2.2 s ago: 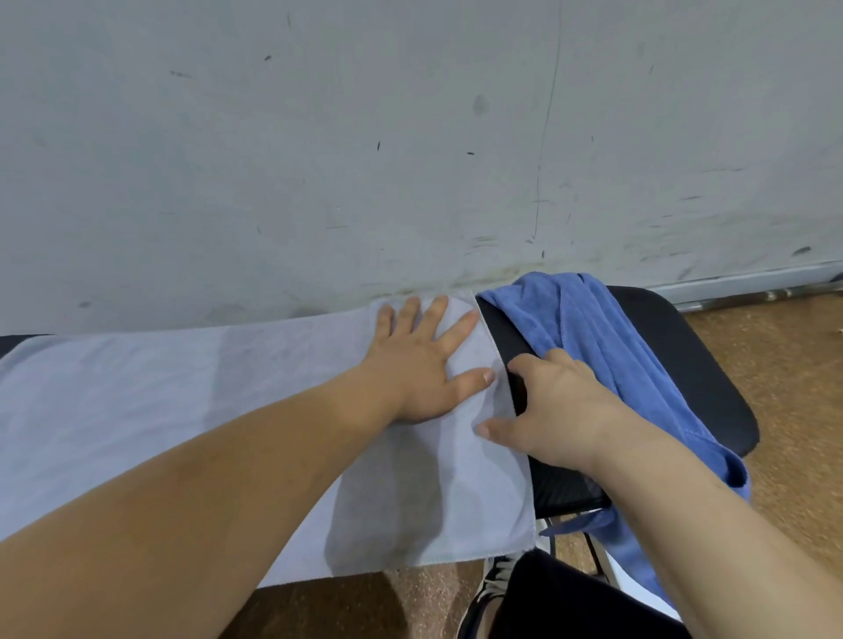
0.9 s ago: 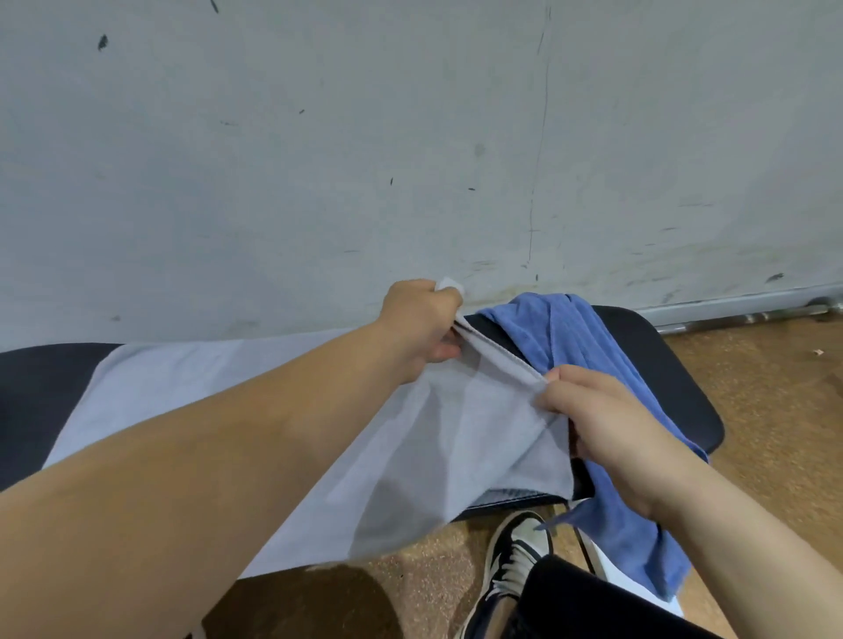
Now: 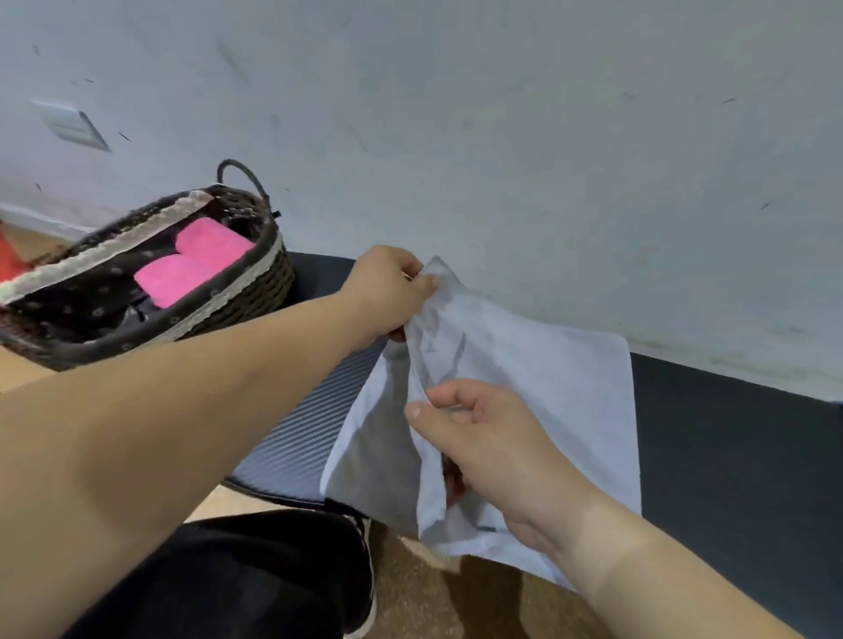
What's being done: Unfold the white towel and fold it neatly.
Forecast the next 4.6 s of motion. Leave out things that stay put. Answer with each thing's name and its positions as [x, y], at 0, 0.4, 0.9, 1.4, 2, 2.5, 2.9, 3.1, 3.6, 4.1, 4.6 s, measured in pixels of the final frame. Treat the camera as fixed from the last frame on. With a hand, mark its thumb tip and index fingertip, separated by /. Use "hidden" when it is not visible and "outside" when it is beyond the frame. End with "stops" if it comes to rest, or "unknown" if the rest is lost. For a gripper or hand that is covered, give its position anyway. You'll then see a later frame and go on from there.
white towel: [494, 375] [477, 428] [501, 438] [503, 434] [506, 439] [490, 438] [516, 452] [515, 451] [513, 449] [493, 445] [489, 445]
left hand: [432, 275]/[420, 290] [404, 343]/[396, 331] [428, 436]/[414, 376] [530, 516]/[529, 483] [515, 506]/[528, 494] [395, 457]/[360, 430] [400, 470]/[390, 422] [397, 453]/[379, 450] [395, 446]/[376, 454] [358, 430]/[365, 422] [349, 408]/[343, 413]
right hand: [412, 402]/[414, 404] [499, 422]/[520, 370] [568, 523]/[593, 421] outside/[624, 615] [615, 630]/outside [549, 506]/[558, 426] [553, 429]/[563, 413] [495, 324]/[501, 312] [475, 305]/[478, 311] [453, 297]/[466, 303] [467, 295]/[470, 299]

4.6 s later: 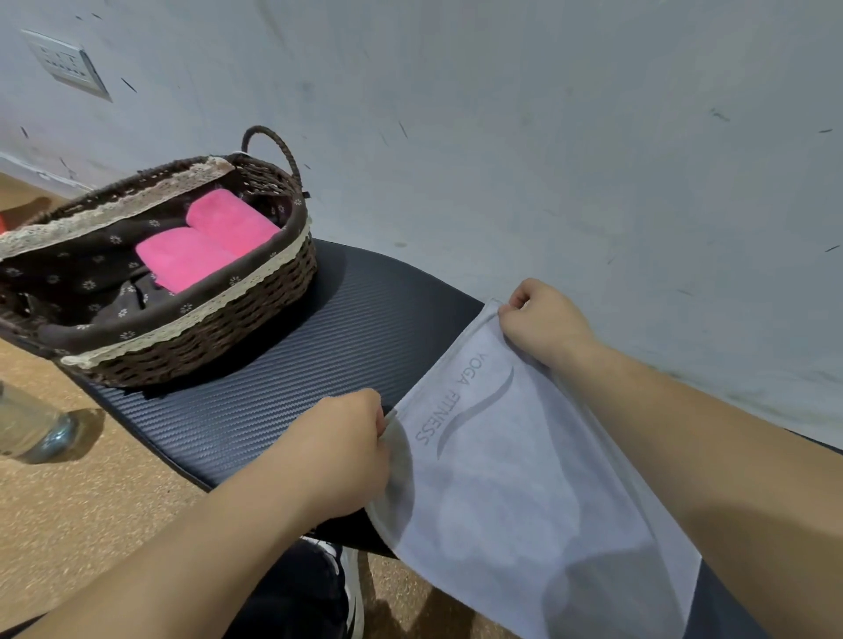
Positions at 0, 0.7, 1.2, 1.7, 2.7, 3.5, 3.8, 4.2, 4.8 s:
white towel: [527, 481] [539, 469] [725, 525] outside outside [670, 531] [687, 538] [667, 539] [686, 525]
left hand: [381, 429]/[374, 435] [410, 440]/[376, 448] [608, 384]/[595, 389] outside [705, 516]/[659, 456] [548, 437]/[555, 403] outside/[552, 599] [503, 598]/[524, 593] [490, 550]/[537, 534]
right hand: [510, 310]/[512, 314] [553, 274]/[542, 267] outside outside outside [741, 451]/[729, 432] outside/[716, 630] outside outside

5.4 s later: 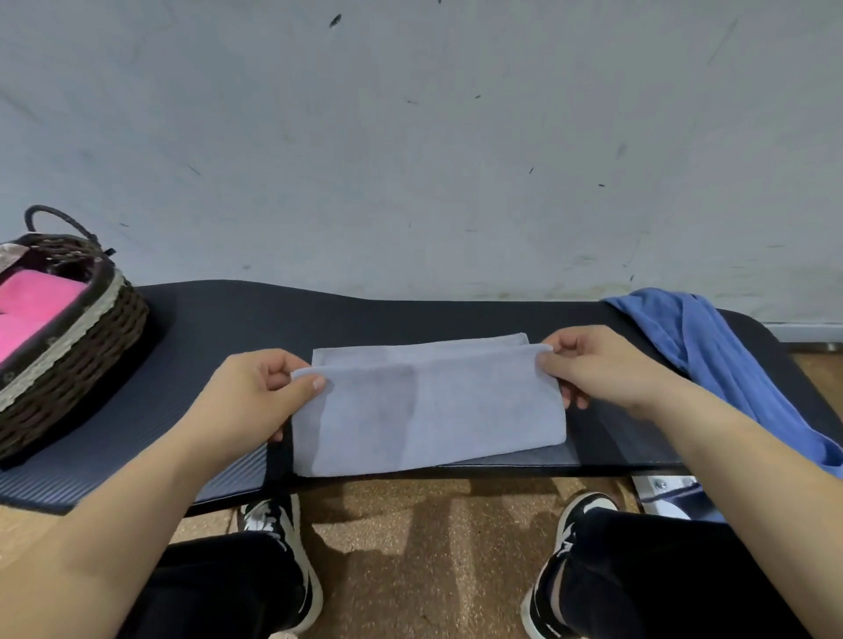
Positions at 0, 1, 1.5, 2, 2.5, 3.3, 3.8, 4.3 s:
white towel: [428, 408] [412, 392] [398, 380] [487, 390] [485, 381] [460, 373] [493, 380] [487, 390]
left hand: [322, 373]/[318, 384] [341, 375]/[322, 370] [330, 320]/[319, 332] [488, 333]/[479, 329] [488, 401]/[480, 331] [437, 362]/[428, 345] [495, 368]/[503, 341] [510, 412]/[487, 339]
right hand: [541, 360]/[537, 371] [449, 402]/[448, 338] [432, 397]/[441, 335] [514, 334]/[508, 359] [504, 353]/[518, 364] [464, 422]/[469, 341] [499, 381]/[479, 372] [490, 352]/[486, 333]

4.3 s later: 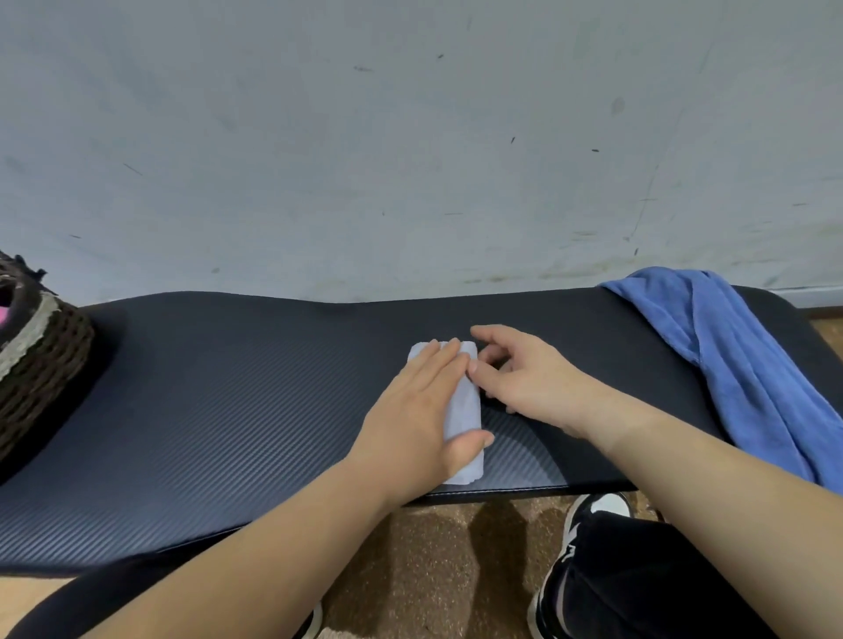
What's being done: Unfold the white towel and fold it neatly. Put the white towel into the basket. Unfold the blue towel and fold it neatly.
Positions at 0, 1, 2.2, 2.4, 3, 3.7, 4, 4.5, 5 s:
white towel: [458, 411] [231, 409] outside outside outside outside stops
blue towel: [738, 369] [738, 369] [738, 369] [738, 369] [738, 369] [738, 369] [738, 369] [759, 400] [783, 418]
left hand: [491, 431]/[463, 345] [164, 404]/[184, 368] outside outside outside [349, 371]/[350, 369] [516, 373]/[517, 376] [585, 389]/[593, 400] [657, 310]/[650, 326]
right hand: [467, 360]/[463, 335] [290, 420]/[287, 372] outside outside outside [392, 375]/[415, 377] [647, 310]/[668, 326] [737, 316]/[736, 311] [662, 335]/[660, 349]

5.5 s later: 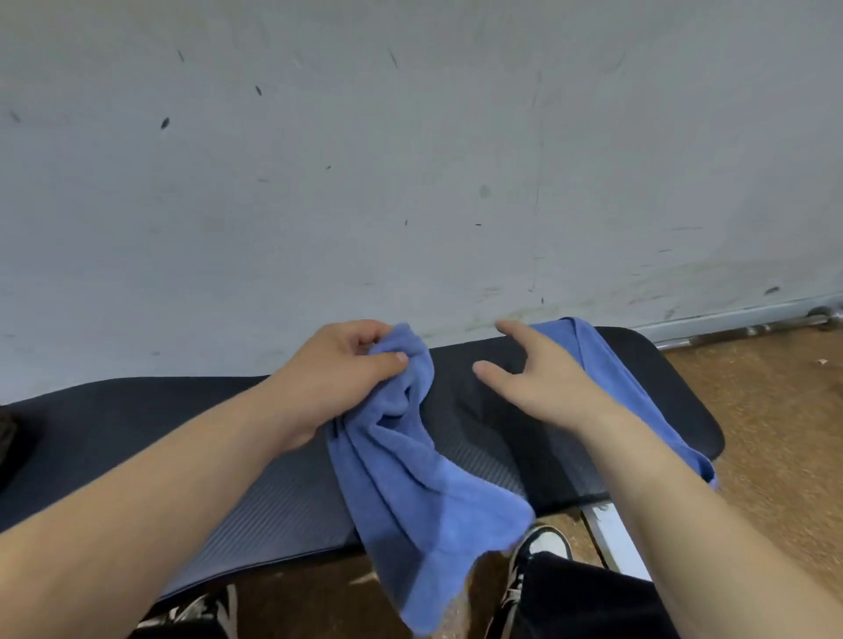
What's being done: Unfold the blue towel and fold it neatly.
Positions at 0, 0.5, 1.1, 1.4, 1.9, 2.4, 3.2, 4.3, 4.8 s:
blue towel: [408, 481] [298, 513] [246, 582] [240, 527] [304, 472] [266, 483] [266, 483] [341, 463] [336, 454]
left hand: [396, 360]/[410, 360] [293, 427]/[265, 436] [133, 531]/[102, 538] [94, 475]/[76, 479] [176, 410]/[182, 378] [180, 474]/[159, 443] [202, 475]/[205, 423] [457, 361]/[452, 358] [452, 371]/[452, 336]
right hand: [477, 363]/[498, 321] [313, 395]/[326, 385] [384, 392]/[407, 432] [418, 353]/[444, 388] [405, 356]/[419, 350] [252, 465]/[278, 404] [259, 436]/[275, 392] [465, 357]/[471, 362] [519, 423]/[538, 420]

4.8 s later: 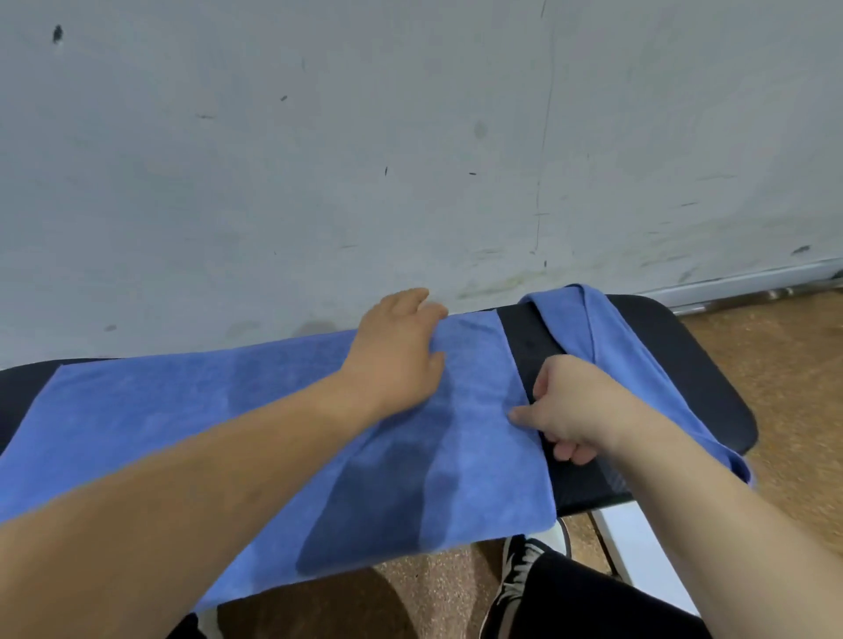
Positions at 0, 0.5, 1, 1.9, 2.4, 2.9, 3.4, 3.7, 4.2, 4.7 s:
blue towel: [296, 455] [274, 450] [302, 441] [371, 468] [259, 478] [237, 489] [213, 474] [213, 478] [187, 491] [210, 486]
left hand: [439, 351]/[441, 309] [470, 399]/[448, 339] [487, 324]/[479, 330] [499, 282]/[512, 280] [224, 313]/[244, 313] [23, 418]/[51, 400] [112, 549]/[61, 574] [28, 535]/[30, 512] [27, 594]/outside [26, 596]/[10, 607]
right hand: [518, 413]/[541, 410] [472, 409]/[473, 356] [506, 429]/[543, 426] [571, 369]/[605, 397] [224, 426]/[275, 446] [34, 465]/[43, 483] [187, 486]/[229, 418] [178, 496]/[225, 418] [146, 486]/[193, 416] [116, 389]/[139, 383]

